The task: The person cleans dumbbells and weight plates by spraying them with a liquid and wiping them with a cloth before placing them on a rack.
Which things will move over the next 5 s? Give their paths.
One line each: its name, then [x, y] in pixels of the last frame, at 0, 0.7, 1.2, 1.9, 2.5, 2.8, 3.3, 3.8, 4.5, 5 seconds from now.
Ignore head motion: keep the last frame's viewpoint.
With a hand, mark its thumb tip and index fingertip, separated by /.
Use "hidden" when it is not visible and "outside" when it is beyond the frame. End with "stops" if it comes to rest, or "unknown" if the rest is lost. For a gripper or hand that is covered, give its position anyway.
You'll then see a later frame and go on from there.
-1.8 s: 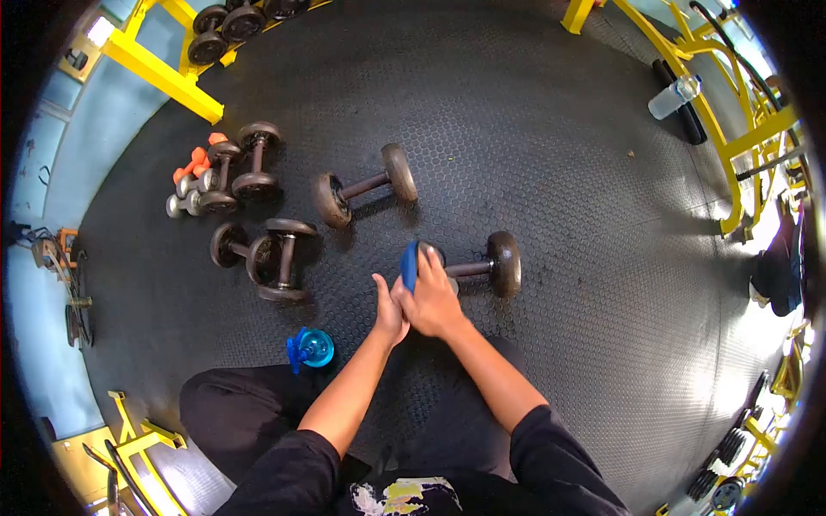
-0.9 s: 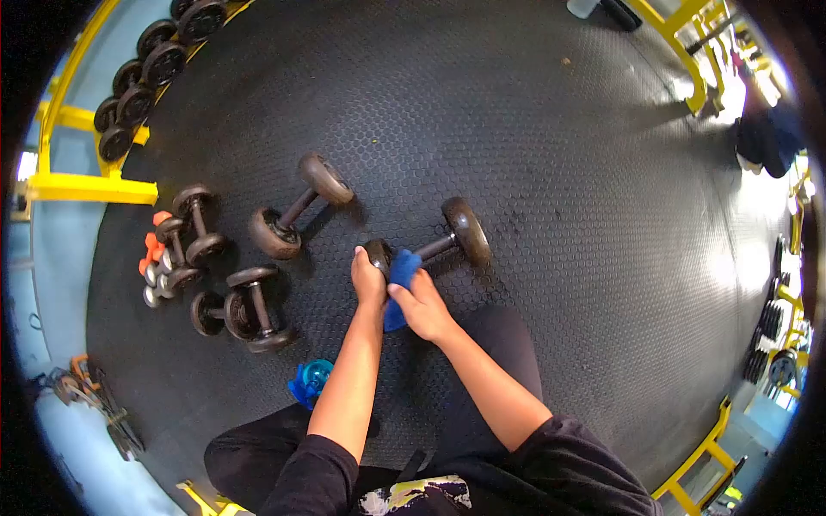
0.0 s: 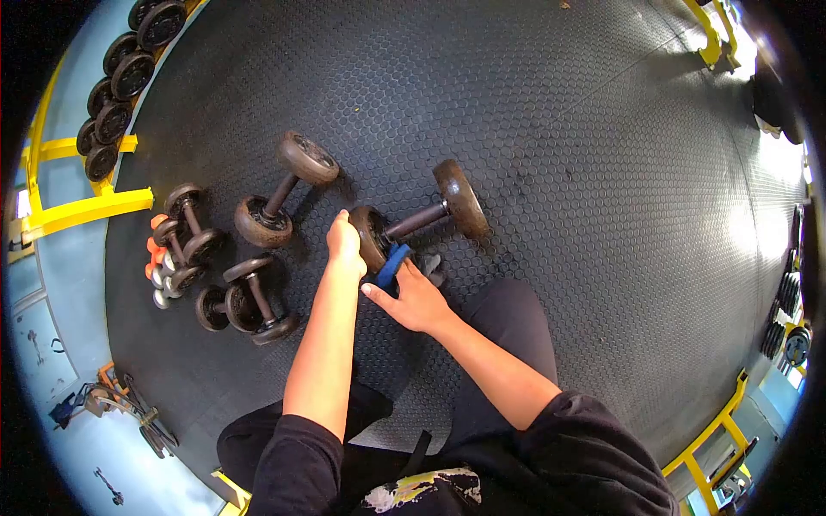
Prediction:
blue and grey cloth: [398, 266] [459, 222] [486, 166] [466, 150] [514, 221] [511, 213] [431, 237] [467, 203] [388, 289] [372, 309]
left hand: [343, 210]/[364, 214] [343, 223]/[359, 222] [350, 246]/[353, 239] [348, 244]/[348, 237] [343, 229]/[352, 227] [345, 224]/[355, 223] [345, 225]/[354, 223] [348, 229]/[358, 227] [331, 301]/[323, 280] [329, 465]/[312, 427]
right hand: [369, 287]/[393, 248] [422, 262]/[420, 217] [448, 227]/[442, 200] [433, 203]/[438, 196] [470, 258]/[471, 243] [463, 256]/[462, 237] [411, 249]/[395, 229] [413, 245]/[406, 233] [358, 336]/[373, 316] [360, 359]/[354, 343]

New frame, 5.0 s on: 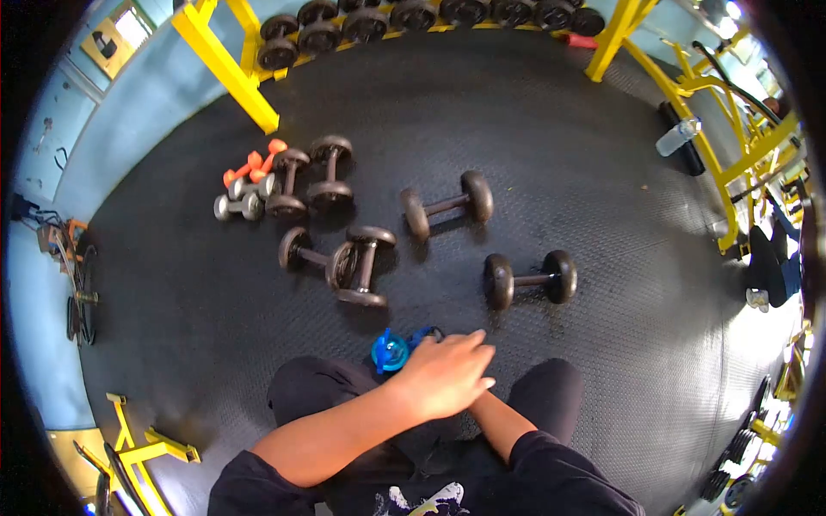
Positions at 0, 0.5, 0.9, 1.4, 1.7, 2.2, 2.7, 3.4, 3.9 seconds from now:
black round-plate dumbbell: [530, 280] [530, 280] [528, 279] [533, 292] [596, 238] [632, 19] outside outside outside
left hand: [487, 385]/[487, 347] [440, 337]/[435, 320] [451, 324]/[445, 316] [540, 311]/[526, 309] [589, 157]/[562, 168] outside outside outside outside
right hand: [420, 362]/[418, 349] [452, 339]/[457, 327] [531, 283]/[532, 267] [525, 292]/[526, 287] [586, 222]/[589, 226] outside/[632, 9] outside outside outside

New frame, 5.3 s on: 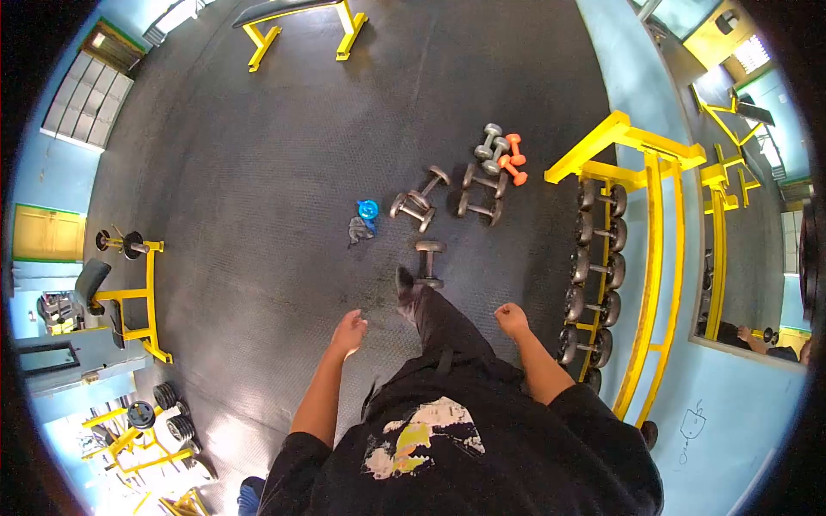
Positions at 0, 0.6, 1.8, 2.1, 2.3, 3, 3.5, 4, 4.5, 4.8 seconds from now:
black round-plate dumbbell: [429, 264] [430, 263] [373, 231] [362, 244] [354, 251] [340, 258] stops
blue and grey cloth: [360, 230] [360, 230] [360, 230] [360, 230] [360, 230] [360, 230] [360, 230] [359, 231] [335, 252] [318, 253]
blue spray bottle: [368, 212] [368, 212] [368, 212] [368, 212] [368, 212] [368, 212] [368, 212] [368, 212] [332, 225] [311, 232]
left hand: [365, 322]/[357, 311] [353, 231]/[352, 231] [348, 177]/[355, 178] [347, 206]/[358, 207] [344, 218]/[358, 219] [342, 214]/[359, 206] [359, 211]/[381, 207] [364, 214]/[377, 217] [328, 229]/[341, 236] [307, 237]/[320, 244]
right hand: [494, 312]/[497, 314] [422, 268]/[429, 271] [366, 231]/[377, 232] [355, 238]/[370, 241] [353, 248]/[363, 252] [338, 270]/[349, 273] [353, 219]/[366, 227] [352, 221]/[358, 224] [328, 257]/[337, 254] [315, 258]/[323, 252]

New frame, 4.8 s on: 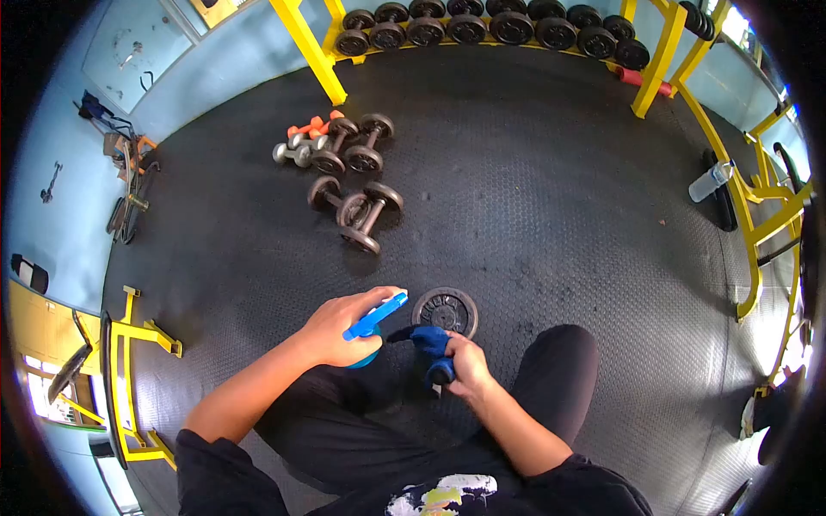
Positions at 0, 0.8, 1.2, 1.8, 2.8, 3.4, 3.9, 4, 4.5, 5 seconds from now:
blue and grey cloth: [432, 351] [555, 332] [529, 334] [513, 324] [464, 306] [445, 315] [448, 314] [449, 307] [457, 301] [466, 319]
blue spray bottle: [368, 333] [390, 358] [376, 374] [378, 361] [393, 301] stops
left hand: [379, 340]/[397, 298] [409, 351]/[415, 329] [396, 369]/[398, 350] [394, 354]/[396, 333] [388, 301]/[380, 277] [393, 288]/[386, 275] [422, 287]/[414, 305] [412, 305]/[396, 292] [377, 288]/[358, 293] [361, 332]/[347, 333]
right hand: [443, 350]/[428, 333] [576, 309]/[559, 294] [553, 315]/[543, 310] [538, 298]/[519, 296] [447, 362]/[445, 333] [430, 319]/[430, 293] [448, 369]/[439, 334] [455, 353]/[452, 322] [396, 351]/[394, 310] [502, 316]/[490, 296]

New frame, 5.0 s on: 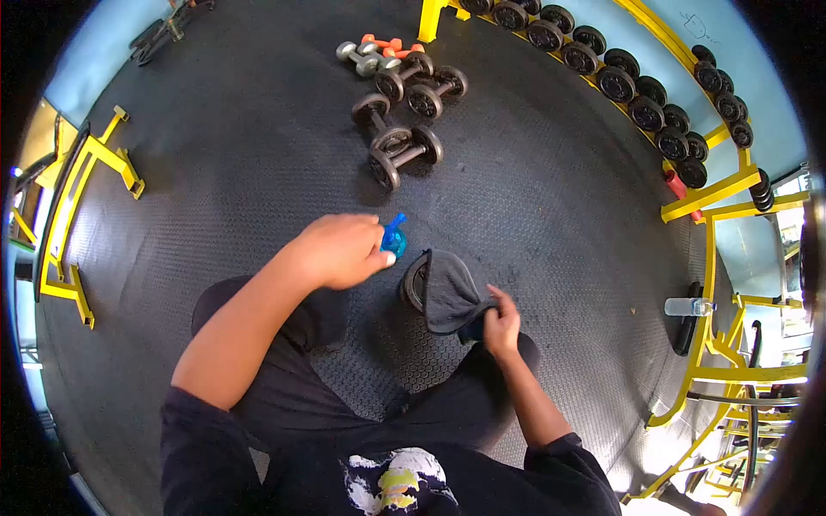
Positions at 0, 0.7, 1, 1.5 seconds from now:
black round-plate dumbbell: [421, 285] [421, 285] [439, 289] [427, 285]
blue and grey cloth: [453, 297] [464, 310] [435, 323] [413, 248]
left hand: [391, 264]/[368, 258] [414, 301]/[402, 264] [411, 287]/[408, 270] [408, 287]/[405, 273]
right hand: [493, 312]/[492, 289] [486, 314]/[473, 307] [472, 304]/[474, 296] [398, 258]/[411, 261]

